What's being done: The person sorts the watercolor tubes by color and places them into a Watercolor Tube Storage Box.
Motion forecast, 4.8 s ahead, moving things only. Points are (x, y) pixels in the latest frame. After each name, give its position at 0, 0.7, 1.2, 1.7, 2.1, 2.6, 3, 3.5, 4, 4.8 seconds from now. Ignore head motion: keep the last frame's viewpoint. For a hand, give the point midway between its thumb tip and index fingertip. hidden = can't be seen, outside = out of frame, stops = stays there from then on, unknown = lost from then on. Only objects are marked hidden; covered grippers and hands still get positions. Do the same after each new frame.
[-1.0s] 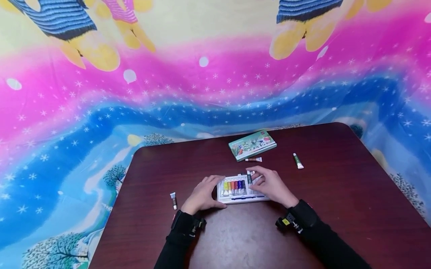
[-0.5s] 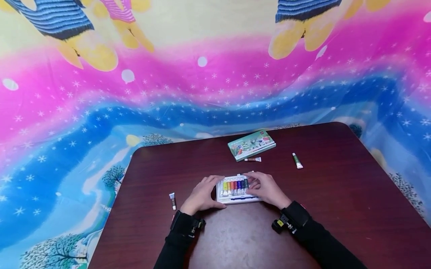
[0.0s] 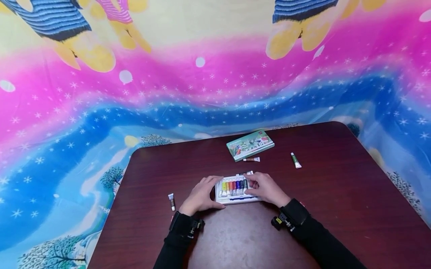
light green paint tube: (296, 160) (296, 160) (296, 160) (296, 161) (295, 162) (284, 152) (272, 155) (263, 159) (259, 161) (248, 183)
right hand: (245, 184) (244, 186) (259, 167) (292, 163) (293, 161) (284, 148) (273, 152) (264, 159) (259, 161) (247, 184)

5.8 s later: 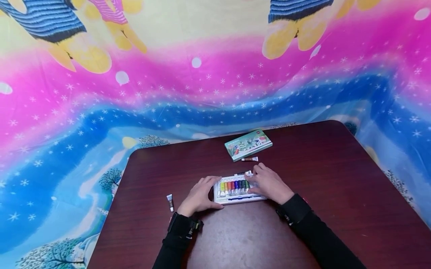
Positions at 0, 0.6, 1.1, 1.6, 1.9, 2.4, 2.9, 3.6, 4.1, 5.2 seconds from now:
reddish brown paint tube: (250, 159) (250, 159) (250, 159) (248, 160) (248, 164) (252, 160) (247, 165) (252, 181) (251, 183) (252, 185)
right hand: (247, 185) (247, 186) (248, 181) (250, 164) (249, 166) (248, 157) (246, 166) (250, 182) (250, 184) (250, 185)

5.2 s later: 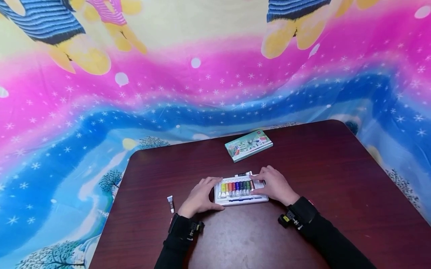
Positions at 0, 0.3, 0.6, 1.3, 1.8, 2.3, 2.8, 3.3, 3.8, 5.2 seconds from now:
dark brown paint tube: (171, 204) (171, 204) (171, 204) (171, 204) (171, 204) (171, 204) (171, 204) (171, 204) (179, 186) (203, 171)
left hand: (224, 193) (224, 193) (224, 193) (224, 193) (224, 193) (207, 179) (179, 181) (174, 199) (181, 182) (202, 172)

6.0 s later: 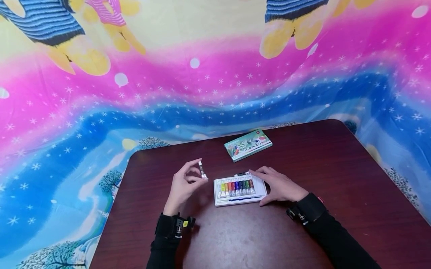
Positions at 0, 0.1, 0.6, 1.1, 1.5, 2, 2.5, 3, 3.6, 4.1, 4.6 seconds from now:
dark brown paint tube: (202, 170) (204, 170) (244, 181) (255, 182) stops
black paint tube: (242, 174) (242, 174) (242, 174) (242, 174) (242, 174) (242, 174) (242, 174) (242, 174) (242, 174) (244, 168) (250, 161)
left hand: (204, 170) (208, 171) (247, 181) (258, 182) (258, 183) (258, 184) (244, 185) (228, 192) stops
right hand: (254, 188) (254, 188) (255, 186) (256, 185) (255, 185) (255, 185) (255, 185) (252, 185) (238, 173) (242, 170) (248, 162)

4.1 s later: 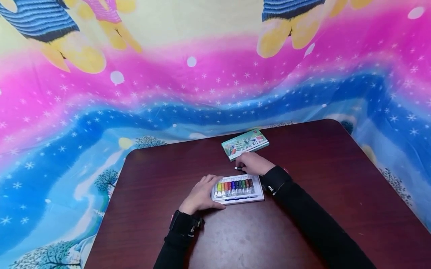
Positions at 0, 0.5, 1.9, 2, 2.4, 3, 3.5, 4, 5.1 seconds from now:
black paint tube: (240, 167) (247, 161) (252, 169) (253, 177) (255, 183) stops
right hand: (239, 170) (245, 162) (252, 170) (254, 176) (255, 182) (255, 183) (255, 186) stops

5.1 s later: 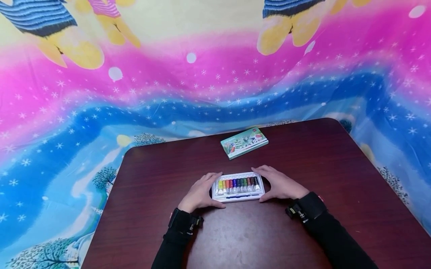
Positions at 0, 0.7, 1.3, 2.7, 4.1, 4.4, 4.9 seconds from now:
white watercolor storage tray: (238, 187) (241, 186) (241, 188) (245, 203) (248, 208) stops
dark green paint tube: (242, 184) (245, 183) (245, 186) (249, 205) (251, 208) (250, 209) hidden
light green paint tube: (245, 183) (248, 182) (249, 186) (250, 208) (251, 212) (251, 212) hidden
reddish brown paint tube: (249, 183) (252, 182) (253, 186) (252, 213) (252, 216) (251, 216) hidden
dark brown paint tube: (253, 182) (256, 182) (257, 186) (253, 217) (253, 221) (252, 221) hidden
black paint tube: (257, 182) (259, 182) (261, 186) (255, 222) (254, 230) stops
left hand: (224, 189) (222, 190) (223, 189) (227, 186) (233, 190) (248, 219) (257, 231)

